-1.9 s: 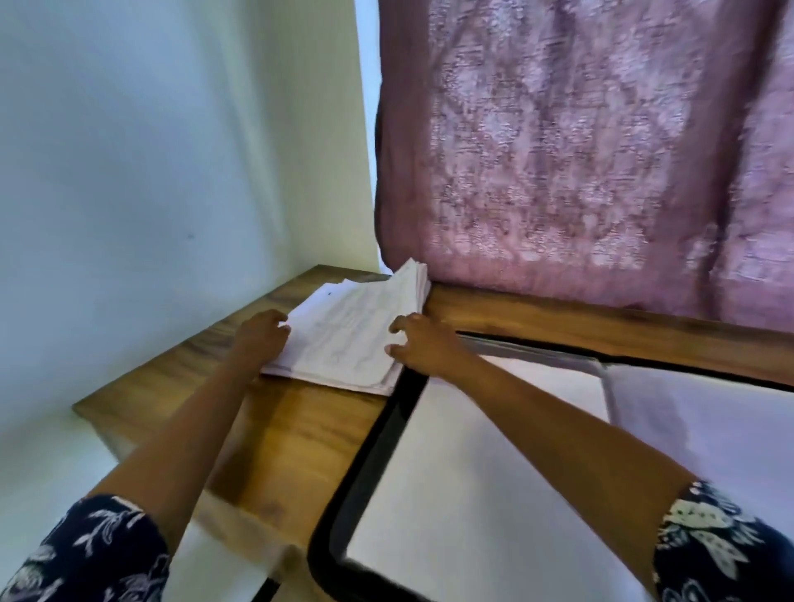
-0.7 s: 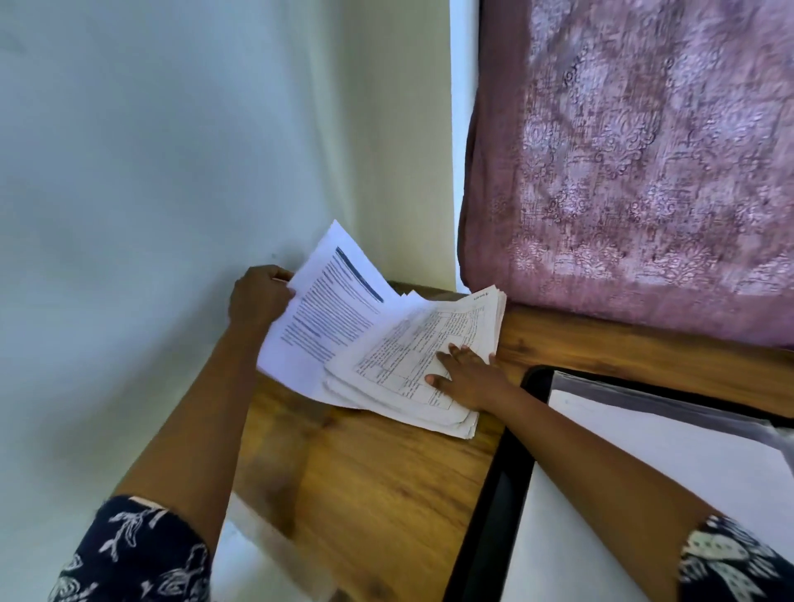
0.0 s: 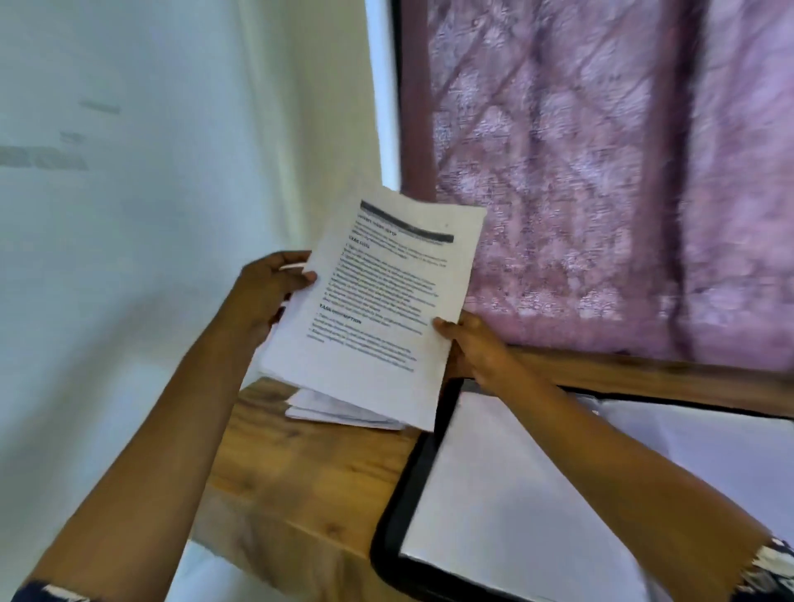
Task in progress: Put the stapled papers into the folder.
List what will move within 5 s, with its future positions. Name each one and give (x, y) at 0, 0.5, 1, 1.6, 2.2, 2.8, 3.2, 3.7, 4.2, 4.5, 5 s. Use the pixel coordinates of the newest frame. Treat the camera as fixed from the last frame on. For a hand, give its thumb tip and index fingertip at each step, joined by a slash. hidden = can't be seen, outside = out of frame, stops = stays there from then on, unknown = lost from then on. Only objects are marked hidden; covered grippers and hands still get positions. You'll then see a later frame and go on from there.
stapled papers with dark header and dense text: (376, 304) (653, 398) (708, 426) (771, 429) (770, 437) (770, 430) (788, 408) (720, 248) (668, 321) (683, 340) (722, 402)
clear plastic folder sleeve: (707, 465) (707, 465) (707, 465) (707, 465) (707, 465) (707, 465) (697, 591) (697, 577) (715, 576) (722, 576) (733, 558)
left hand: (316, 275)/(316, 256) (606, 372)/(620, 344) (723, 422)/(715, 378) (626, 423)/(617, 415) (624, 409)/(621, 410) (612, 405)/(617, 402) (630, 410)/(633, 405) (634, 411)/(629, 403) (636, 398)/(630, 396) (633, 391)/(628, 393) (635, 390)/(632, 392)
right hand: (434, 321)/(429, 314) (706, 395)/(688, 381) (748, 398)/(717, 397) (792, 413)/(774, 417) (786, 417)/(774, 422) (785, 411)/(771, 418) outside/(792, 391) (743, 278)/(734, 270) (690, 333)/(682, 328) (705, 345)/(694, 337) (718, 373)/(729, 377)

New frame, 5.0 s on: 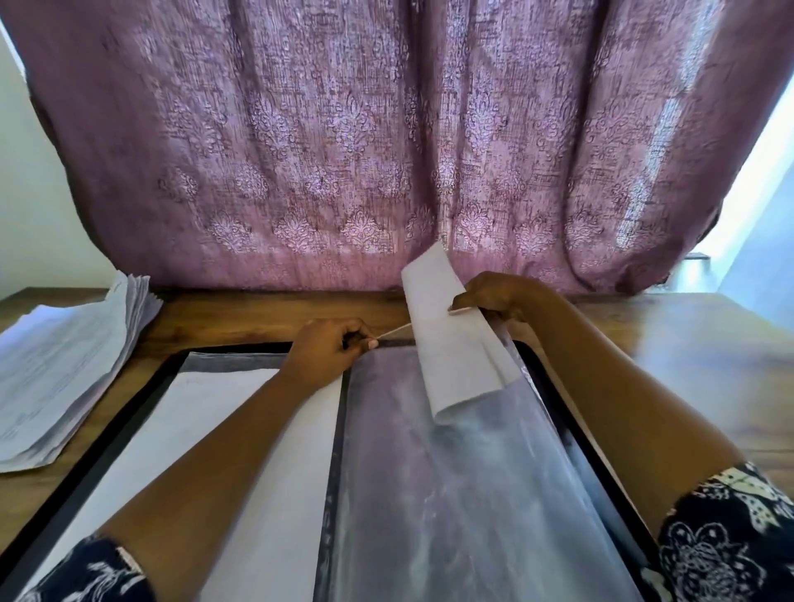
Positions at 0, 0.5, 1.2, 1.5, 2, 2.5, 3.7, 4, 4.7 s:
stapled papers with dark header and dense text: (455, 335) (442, 341) (426, 343) (422, 348) (420, 347) (437, 349) (470, 468) (469, 493) (472, 473)
clear plastic folder sleeve: (459, 472) (460, 478) (463, 480) (469, 517) (469, 517) (469, 517) (469, 517) (469, 517) (477, 495)
left hand: (375, 339)/(375, 340) (368, 307)/(371, 287) (384, 352)/(371, 356) (367, 337)/(359, 321) (347, 357)/(335, 334) (352, 359)/(340, 336) (350, 356)/(335, 332) (349, 357)/(335, 333) (342, 358)/(326, 334)
right hand: (450, 309)/(458, 311) (462, 318)/(466, 321) (455, 292)/(461, 275) (440, 380)/(438, 347) (408, 367)/(420, 333) (491, 389)/(510, 358) (381, 316)/(388, 323) (377, 312)/(392, 353) (521, 342)/(522, 372)

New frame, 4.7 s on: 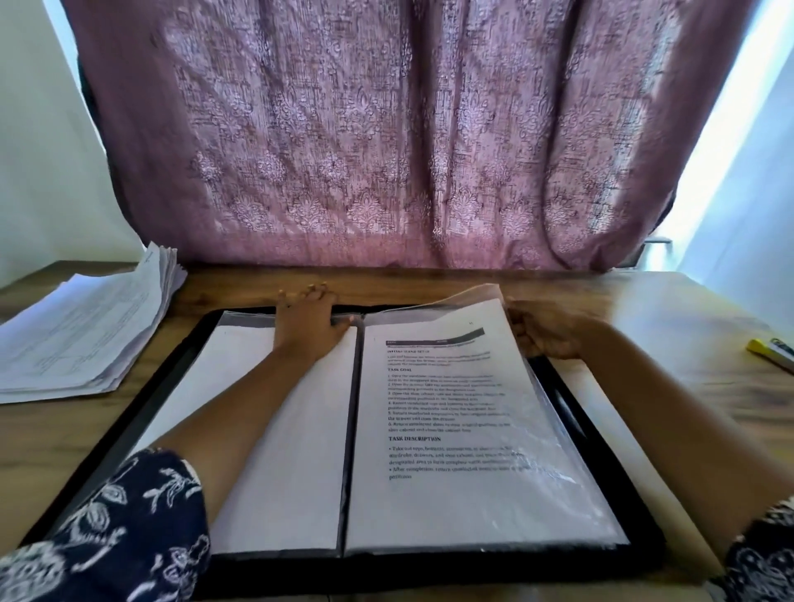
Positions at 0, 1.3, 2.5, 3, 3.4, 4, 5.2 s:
stapled papers with dark header and dense text: (462, 425) (262, 401) stops
stapled papers with printed table: (89, 329) (89, 329) (121, 318) (112, 326) (110, 332) (111, 334) (61, 225)
clear plastic folder sleeve: (465, 425) (262, 401) stops
left hand: (352, 315)/(337, 297) (237, 379)/(225, 346) (50, 317)/(24, 315) (55, 290)/(38, 298) (81, 287)/(73, 289) (74, 284)/(71, 279) outside
right hand: (502, 300)/(502, 322) (309, 370)/(318, 337) (169, 284)/(180, 288) (167, 301)/(172, 297) (154, 291)/(170, 283) (156, 290)/(180, 277) (106, 204)/(112, 202)

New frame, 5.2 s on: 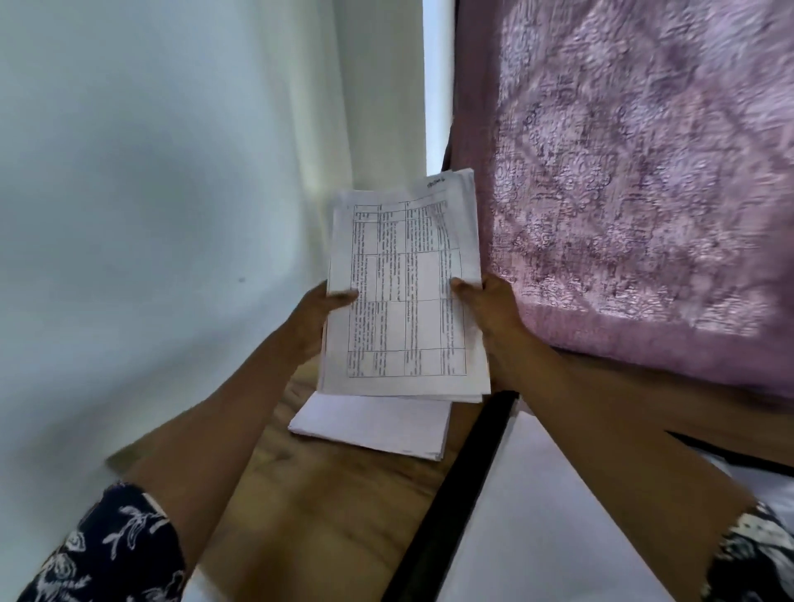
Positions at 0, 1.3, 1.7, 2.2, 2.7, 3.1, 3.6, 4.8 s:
stapled papers with printed table: (403, 292) outside outside outside outside outside outside outside
clear plastic folder sleeve: (759, 484) (759, 484) (759, 484) outside outside outside outside outside
left hand: (359, 294)/(362, 284) outside outside/(787, 479) outside outside outside outside/(781, 436) (737, 456)/(749, 449)
right hand: (450, 281)/(452, 278) outside outside outside outside outside outside outside

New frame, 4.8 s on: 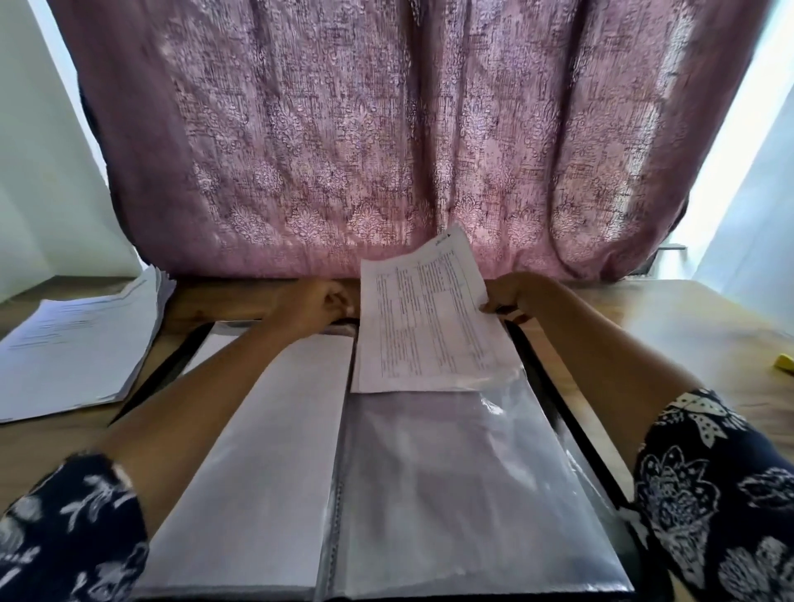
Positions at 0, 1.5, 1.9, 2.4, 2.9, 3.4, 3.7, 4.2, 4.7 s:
stapled papers with printed table: (431, 320) (453, 443) (455, 438) (448, 429) (230, 442) (229, 450) stops
stapled papers with grey header and short text: (77, 348) (77, 348) (77, 348) (77, 348) (77, 348) (77, 348) (87, 353) (86, 353) (93, 268)
clear plastic folder sleeve: (462, 453) (458, 443) (459, 435) (452, 429) (229, 438) (229, 450) stops
left hand: (348, 317)/(352, 310) (358, 330)/(343, 305) (360, 328)/(348, 311) (316, 324)/(317, 329) (208, 390)/(196, 356) (58, 336)/(37, 327) (38, 351)/outside (34, 352)/outside outside/(10, 265)
right hand: (482, 311)/(485, 310) (384, 300)/(404, 326) (458, 309)/(464, 313) (490, 390)/(487, 384) (280, 448)/(260, 407) (191, 349)/(197, 333) (143, 306)/(178, 303) (125, 325)/(138, 322) (158, 245)/(164, 229)

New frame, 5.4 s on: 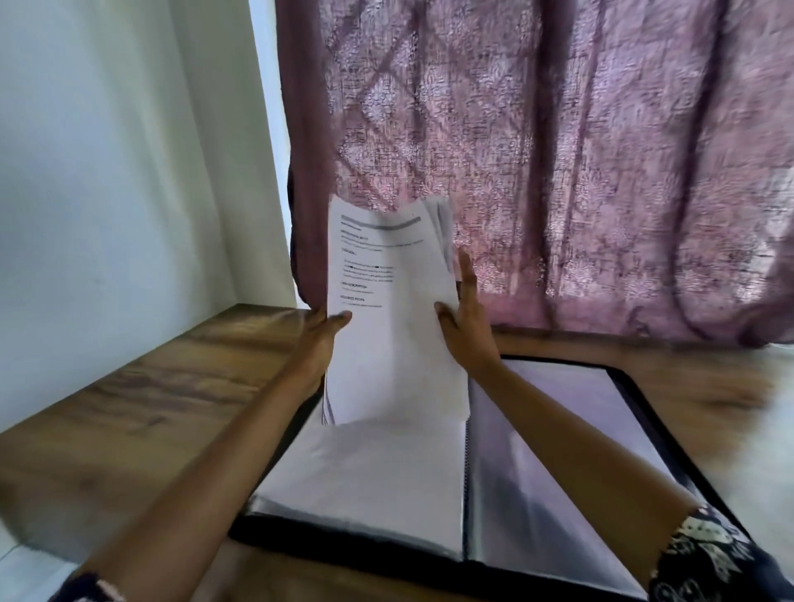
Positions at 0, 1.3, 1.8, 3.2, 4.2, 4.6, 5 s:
stapled papers with grey header and short text: (393, 313) (602, 386) (593, 394) (586, 243) (535, 313) (539, 310) (539, 307)
clear plastic folder sleeve: (552, 478) (552, 478) (552, 478) (540, 445) (541, 434) stops
left hand: (348, 313)/(354, 303) (480, 371)/(472, 359) (470, 378)/(462, 361) (478, 370)/(481, 364) (482, 368)/(481, 363) (479, 361)/(482, 358) (471, 358)/(476, 356)
right hand: (440, 305)/(456, 248) (600, 349)/(598, 353) (587, 354)/(582, 358) (594, 242)/(597, 246) (549, 310)/(549, 300) (552, 309)/(554, 300) (554, 305)/(559, 298)

